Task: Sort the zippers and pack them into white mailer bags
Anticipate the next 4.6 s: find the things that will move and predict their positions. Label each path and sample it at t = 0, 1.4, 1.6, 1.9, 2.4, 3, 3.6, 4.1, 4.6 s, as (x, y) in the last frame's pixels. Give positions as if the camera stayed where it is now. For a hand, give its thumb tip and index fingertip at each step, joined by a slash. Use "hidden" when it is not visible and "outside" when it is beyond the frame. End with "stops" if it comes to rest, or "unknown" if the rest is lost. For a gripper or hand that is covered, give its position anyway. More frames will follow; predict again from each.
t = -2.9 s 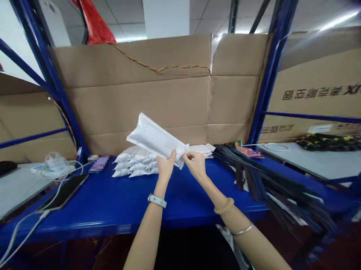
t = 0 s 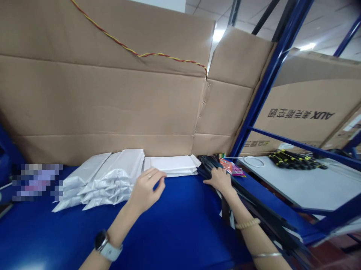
bunch of dark zippers: (228, 194) (223, 186) (226, 185) (229, 181) (225, 176) (178, 199) (174, 196) (175, 199) (176, 200)
left hand: (161, 180)/(167, 180) (169, 188)/(173, 188) (169, 186)/(172, 186) (173, 186)/(176, 186) (173, 187)/(177, 189) (163, 164)/(167, 167) (176, 173)/(177, 171) (179, 176)/(180, 176) (169, 169)/(170, 170)
right hand: (206, 180)/(212, 172) (211, 162)/(213, 165) (208, 160)/(211, 161) (216, 153)/(216, 152) (215, 129)/(218, 131) (161, 183)/(159, 175) (174, 168)/(172, 177) (179, 165)/(178, 173) (197, 153)/(195, 159)

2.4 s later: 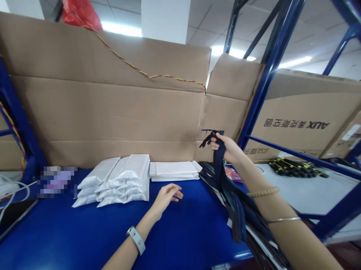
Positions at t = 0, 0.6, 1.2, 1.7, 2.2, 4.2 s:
bunch of dark zippers: (223, 176) (182, 197) (179, 195) (180, 198) (181, 198) (178, 206)
left hand: (178, 187)/(181, 189) (169, 167)/(172, 170) (181, 175)/(181, 174) (183, 177)/(184, 178) (174, 171)/(176, 173) (170, 170)/(167, 178)
right hand: (214, 137)/(216, 138) (167, 183)/(165, 177) (178, 170)/(177, 178) (183, 168)/(183, 175) (199, 158)/(198, 163) (218, 165)/(223, 166)

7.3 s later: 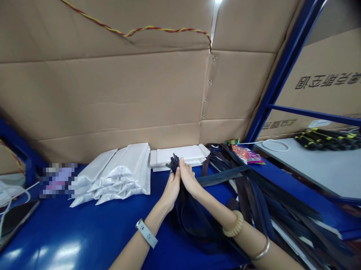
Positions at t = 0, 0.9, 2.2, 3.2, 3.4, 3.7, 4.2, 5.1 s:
bunch of dark zippers: (186, 206) (181, 182) (183, 173) (186, 176) stops
navy blue zipper: hidden hidden hidden (189, 156) (188, 153) (192, 155) (198, 169) (187, 162)
left hand: (180, 168)/(181, 163) (155, 157)/(154, 164) (161, 170)/(166, 163) (179, 174)/(176, 162) (179, 170)/(180, 169) (177, 167)/(178, 170) (177, 170)/(177, 179) (166, 161)/(164, 174)

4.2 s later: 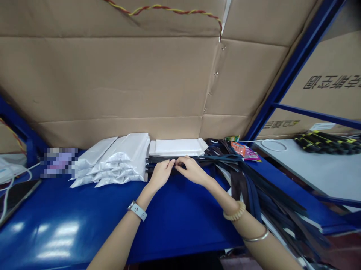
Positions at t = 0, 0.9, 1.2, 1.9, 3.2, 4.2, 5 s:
navy blue zipper: (195, 160) (184, 152) (185, 147) (185, 153) (187, 181) (185, 208) (184, 217)
left hand: (174, 160)/(173, 169) (164, 150)/(162, 163) unknown
right hand: (177, 166)/(176, 168) (193, 153)/(195, 158) (220, 149)/(222, 153) (222, 147)/(222, 153) (212, 174)/(222, 176) (151, 194)/(158, 201) (199, 222)/(201, 227)

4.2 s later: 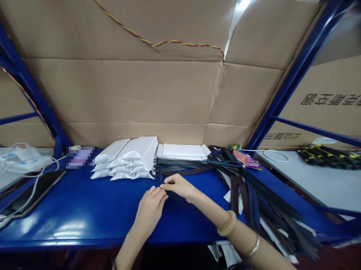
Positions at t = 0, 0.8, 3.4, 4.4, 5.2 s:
navy blue zipper: (189, 201) (189, 206) (182, 185) stops
dark brown zipper: (187, 172) (187, 172) (187, 172) (197, 171) (197, 171)
left hand: (165, 195)/(166, 197) (165, 195)/(164, 202) outside (160, 175)/(160, 172) (170, 172)/(169, 173)
right hand: (161, 184)/(166, 191) (201, 210)/(202, 214) (194, 216)/(189, 215) (178, 176)/(177, 175) (174, 174)/(173, 179)

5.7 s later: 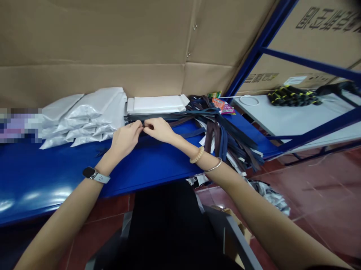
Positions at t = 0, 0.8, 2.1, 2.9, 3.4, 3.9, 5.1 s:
dark brown zipper: (176, 124) (137, 126) (133, 151) (148, 150) (143, 150) stops
left hand: (142, 129)/(141, 130) (57, 135)/(61, 139) (156, 158)/(159, 160) (86, 161)/(86, 166) (193, 175)/(183, 149) (209, 170)/(195, 147) (128, 128)/(135, 129)
right hand: (147, 127)/(148, 129) (198, 121)/(204, 125) (160, 153)/(160, 151) (200, 129)/(201, 126) (145, 90)/(143, 87) (141, 82)/(138, 79) (153, 132)/(150, 130)

